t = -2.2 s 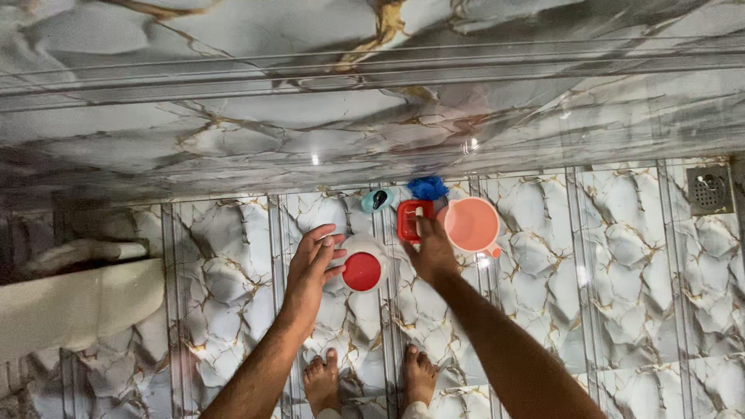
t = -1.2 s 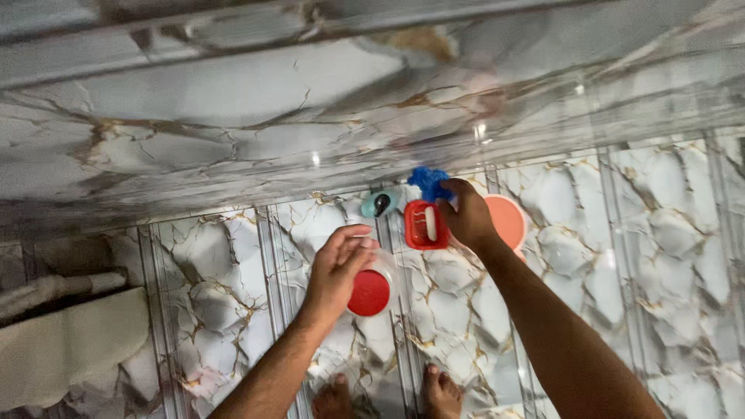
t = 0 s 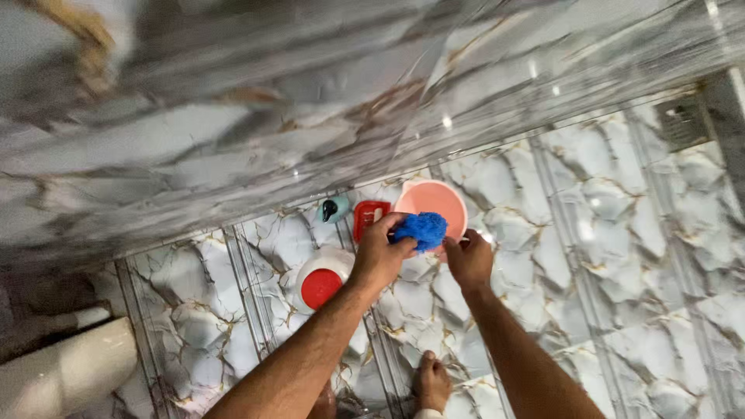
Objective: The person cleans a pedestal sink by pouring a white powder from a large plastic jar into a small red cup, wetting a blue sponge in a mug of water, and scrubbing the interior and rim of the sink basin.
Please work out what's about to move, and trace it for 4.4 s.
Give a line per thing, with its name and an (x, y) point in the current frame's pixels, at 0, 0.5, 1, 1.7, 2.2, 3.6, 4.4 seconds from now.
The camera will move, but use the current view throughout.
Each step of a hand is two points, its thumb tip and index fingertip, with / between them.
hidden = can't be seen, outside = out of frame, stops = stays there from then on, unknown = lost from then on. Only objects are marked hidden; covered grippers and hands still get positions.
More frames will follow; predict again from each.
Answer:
blue scrubbing sponge: (420, 230) (508, 206) (606, 166) (655, 138) (687, 155) outside outside
pink plastic mug: (432, 213) outside hidden hidden hidden hidden hidden
left hand: (416, 239)/(415, 221) (474, 234)/(461, 202) (546, 208)/(546, 174) (582, 184)/(550, 173) (601, 201)/(587, 176) (681, 212)/(654, 154) (681, 239)/(679, 191)
right hand: (448, 242)/(457, 242) (548, 261)/(553, 252) unknown

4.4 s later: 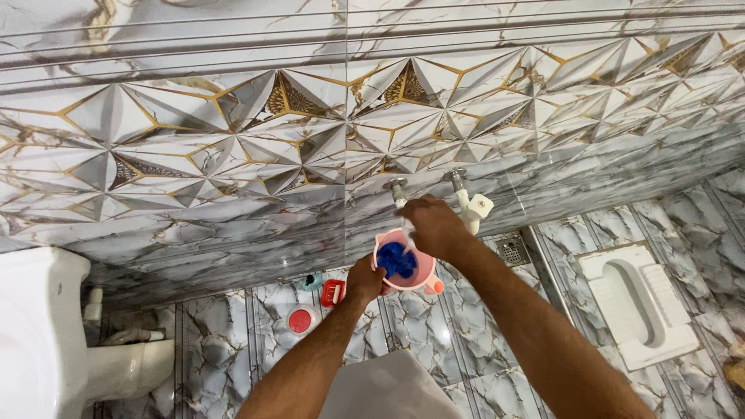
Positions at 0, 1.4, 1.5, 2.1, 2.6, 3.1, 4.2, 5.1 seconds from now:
blue scrubbing sponge: (396, 260) (402, 258) (404, 258) (400, 259) (396, 257) (386, 252) (384, 252) (379, 255)
pink plastic mug: (404, 258) (408, 257) (408, 256) (406, 256) (402, 256) (395, 251) (391, 251) (386, 254)
left hand: (381, 268)/(386, 263) (385, 264)/(374, 267) (387, 263)/(375, 268) (381, 262)/(375, 264) (379, 261)/(374, 263) (372, 259)/(365, 262) (366, 261)/(361, 264) (362, 263)/(357, 266)
right hand: (414, 233)/(398, 213) (429, 268)/(427, 271) (430, 266)/(427, 270) (426, 270)/(428, 267) (419, 234)/(396, 215) (396, 227)/(406, 210) (395, 215)/(416, 214) (387, 221)/(406, 210)

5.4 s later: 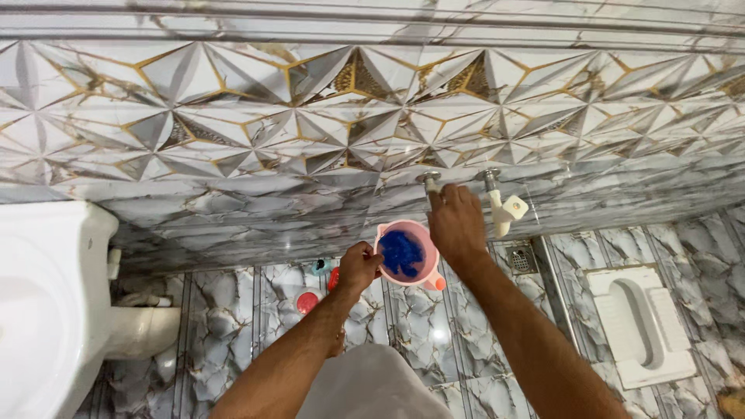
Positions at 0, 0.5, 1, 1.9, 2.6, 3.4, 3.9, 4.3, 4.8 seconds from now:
blue scrubbing sponge: (399, 251) (358, 256) (323, 271) (280, 327) (182, 344) (151, 376) (198, 365) (261, 361) (286, 350)
pink plastic mug: (407, 253) (354, 262) (304, 299) (256, 384) outside outside outside (229, 390) (271, 361)
left hand: (382, 256)/(377, 257) (346, 263)/(339, 268) (312, 280)/(306, 286) (281, 339)/(277, 346) (194, 356)/(189, 364) (176, 387)/(169, 395) (210, 385)/(205, 392) (253, 383)/(247, 391) (284, 376)/(280, 382)
right hand: (426, 211)/(433, 203) (366, 256)/(378, 248) (338, 266)/(340, 261) (295, 317)/(300, 311) (200, 327)/(206, 320) (170, 365)/(175, 357) (215, 357)/(219, 353) (271, 353)/(272, 349) (296, 345)/(296, 345)

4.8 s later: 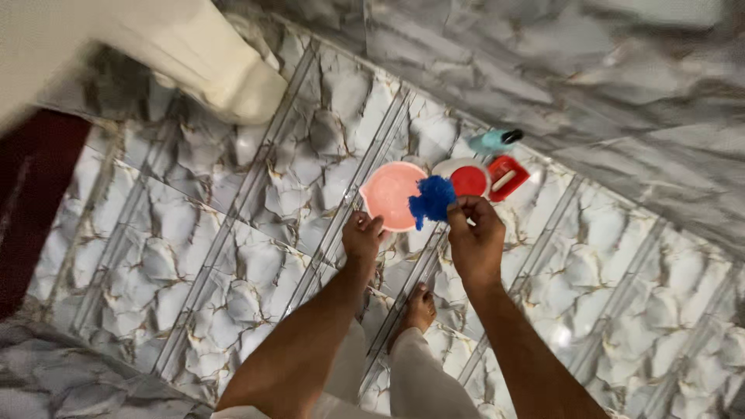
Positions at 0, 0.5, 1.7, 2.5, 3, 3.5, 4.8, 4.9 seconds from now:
right hand: (454, 206)/(452, 205) (437, 196)/(436, 196) unknown

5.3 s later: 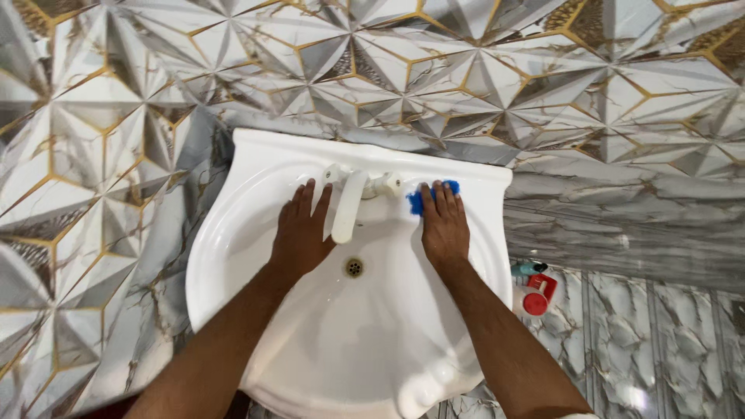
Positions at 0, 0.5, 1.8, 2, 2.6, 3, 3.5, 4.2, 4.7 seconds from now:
blue scrubbing sponge: (432, 196) (433, 203) (464, 213) (442, 194) (443, 183) (466, 179) (462, 177) (408, 199) (402, 203)
left hand: (336, 239)/(326, 186) (321, 226)/(314, 174) (323, 220)/(319, 180) (324, 220)/(321, 180) (329, 217)/(327, 174) (331, 217)/(327, 176) (330, 219)/(326, 178) (330, 219)/(330, 178) (331, 222)/(332, 181)
right hand: (426, 212)/(426, 188) (412, 216)/(434, 195) (464, 232)/(462, 204) (439, 205)/(443, 185) (435, 199)/(444, 179) (449, 188)/(470, 172) (453, 187)/(470, 167) (411, 224)/(414, 200) (399, 231)/(399, 208)

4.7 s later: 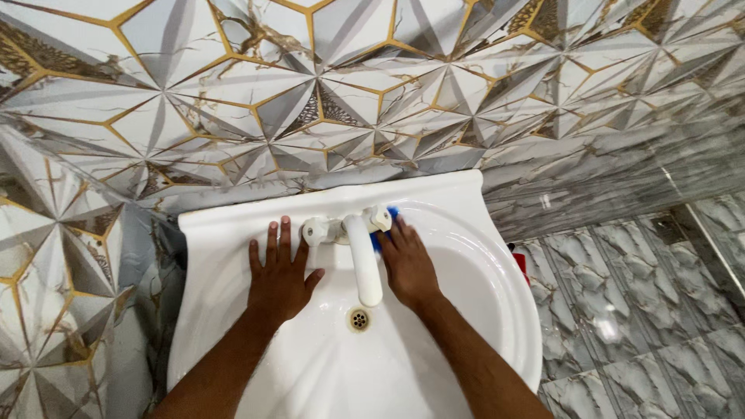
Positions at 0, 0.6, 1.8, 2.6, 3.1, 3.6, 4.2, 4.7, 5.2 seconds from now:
blue scrubbing sponge: (384, 228) (406, 202) (415, 176) (369, 185) (389, 178) (396, 179) (387, 183) (392, 183) (382, 181)
left hand: (321, 271)/(308, 229) (323, 273)/(307, 233) (324, 262)/(298, 219) (326, 260)/(305, 206) (322, 255)/(300, 205) (319, 252)/(298, 208) (316, 249)/(297, 210) stops
right hand: (390, 256)/(383, 233) (414, 211)/(411, 196) (425, 183)/(427, 172) (391, 193)/(378, 183) (410, 194)/(389, 179) (411, 189)/(394, 179) (405, 191)/(386, 180) (404, 191)/(392, 182) (396, 189)/(383, 182)

